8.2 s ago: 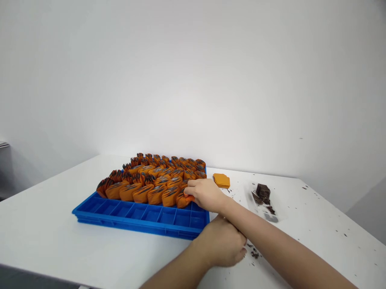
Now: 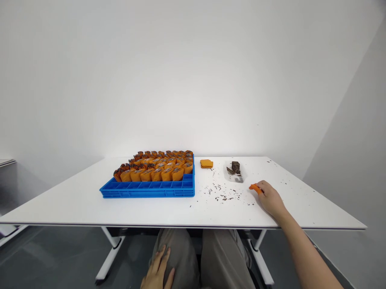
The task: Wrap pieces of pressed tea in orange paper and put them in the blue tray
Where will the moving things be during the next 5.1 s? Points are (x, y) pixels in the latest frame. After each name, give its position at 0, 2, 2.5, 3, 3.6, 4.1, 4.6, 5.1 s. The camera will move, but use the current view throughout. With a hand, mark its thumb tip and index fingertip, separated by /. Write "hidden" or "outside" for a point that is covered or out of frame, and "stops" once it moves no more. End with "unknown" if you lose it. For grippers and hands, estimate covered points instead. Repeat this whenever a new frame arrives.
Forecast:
orange paper tea wrapper: hidden hidden hidden (205, 162) (203, 159) (203, 166) (204, 172) (208, 175)
right hand: (256, 188)/(253, 190) (249, 188)/(259, 196) (238, 162)/(238, 163) (207, 166)/(207, 161) (208, 157)/(208, 159) (209, 162)/(210, 167) (205, 178)/(209, 179) (214, 172)/(212, 172)

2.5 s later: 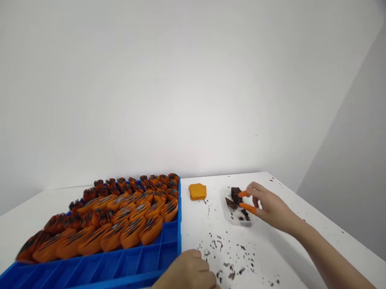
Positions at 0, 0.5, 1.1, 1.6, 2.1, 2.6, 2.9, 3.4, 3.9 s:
orange paper tea wrapper: hidden (197, 193) (194, 197) (196, 223) (199, 235) (206, 246) (201, 242) (193, 241) (191, 238)
left hand: (224, 280)/outside (210, 279)/(203, 286) (191, 245)/(196, 250) (190, 218)/(190, 213) (197, 230)/(199, 241) (209, 249)/(213, 253) (203, 244)/(196, 255) (200, 233)/(193, 245) (200, 230)/(193, 240)
right hand: (248, 205)/(247, 202) (200, 199)/(199, 190) (202, 193)/(203, 197) (207, 222)/(208, 223) (201, 253)/(207, 247) (215, 236)/(212, 231) (235, 204)/(233, 199) (232, 210)/(228, 198) (230, 196)/(233, 196)

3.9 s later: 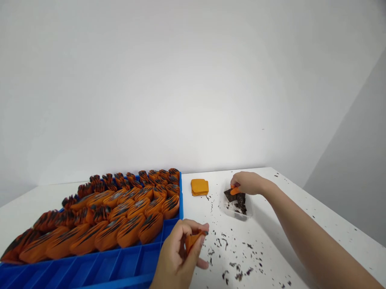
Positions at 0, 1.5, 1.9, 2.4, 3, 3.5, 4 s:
orange paper tea wrapper: (194, 242) (191, 236) (191, 236) (193, 234) (194, 236) (191, 236) (188, 239)
dark pressed tea piece: (230, 194) (194, 217) (193, 219) (195, 227) (197, 229) (193, 229) (190, 231)
left hand: (204, 233)/(196, 244) (203, 235)/(194, 227) (199, 233)/(193, 229) (202, 238)/(194, 228) (202, 239)/(194, 227) (202, 239)/(195, 231) (197, 239)/(194, 229)
right hand: (234, 192)/(237, 193) (199, 218)/(204, 216) (201, 217)/(212, 217) (202, 227)/(202, 220) (202, 232)/(213, 221) (200, 218)/(213, 219) (196, 235)/(200, 230)

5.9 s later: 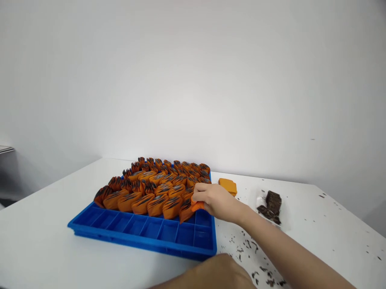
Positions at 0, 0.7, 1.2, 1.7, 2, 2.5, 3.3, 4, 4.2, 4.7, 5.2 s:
orange paper tea wrapper: hidden hidden hidden hidden hidden (227, 184) (226, 186) (229, 192) (229, 204) (239, 225) (253, 237)
left hand: outside outside outside outside outside outside outside (225, 224)/(210, 203) (225, 217)/(214, 197) (239, 229)/(248, 235) (245, 236)/(260, 239)
right hand: (203, 200)/(198, 207) (203, 203)/(201, 208) (202, 200)/(201, 207) (194, 206)/(194, 210) (195, 208)/(195, 210) (223, 177)/(222, 178) (230, 192)/(231, 186) (244, 196)/(246, 196) (245, 214)/(242, 210) (246, 241)/(244, 227) (267, 208)/(261, 197)

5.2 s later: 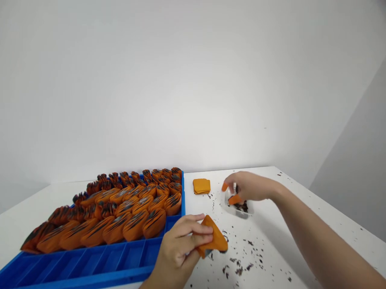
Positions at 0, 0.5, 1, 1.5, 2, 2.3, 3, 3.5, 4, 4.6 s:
orange paper tea wrapper: (212, 238) (209, 248) (200, 239) (200, 237) (201, 235) (199, 232) (198, 231) (207, 225) (214, 233) (206, 235)
dark pressed tea piece: hidden hidden (234, 199) (225, 188) (205, 224) (201, 225) (200, 221) (211, 216) hidden hidden
left hand: (204, 240)/(217, 238) (201, 240)/(202, 253) (209, 235)/(199, 219) (209, 239)/(207, 222) (210, 238)/(208, 221) (206, 233)/(204, 215) (203, 233)/(205, 216) (205, 233)/(205, 219) (212, 242)/(214, 242) (209, 239)/(211, 244)
right hand: (231, 202)/(226, 192) (239, 201)/(231, 192) (240, 202)/(234, 197) (230, 183)/(230, 184) (212, 219)/(214, 217) (207, 220)/(210, 215) (206, 224)/(205, 218) (217, 220)/(219, 219) (219, 229)/(217, 229) (213, 233)/(213, 231)

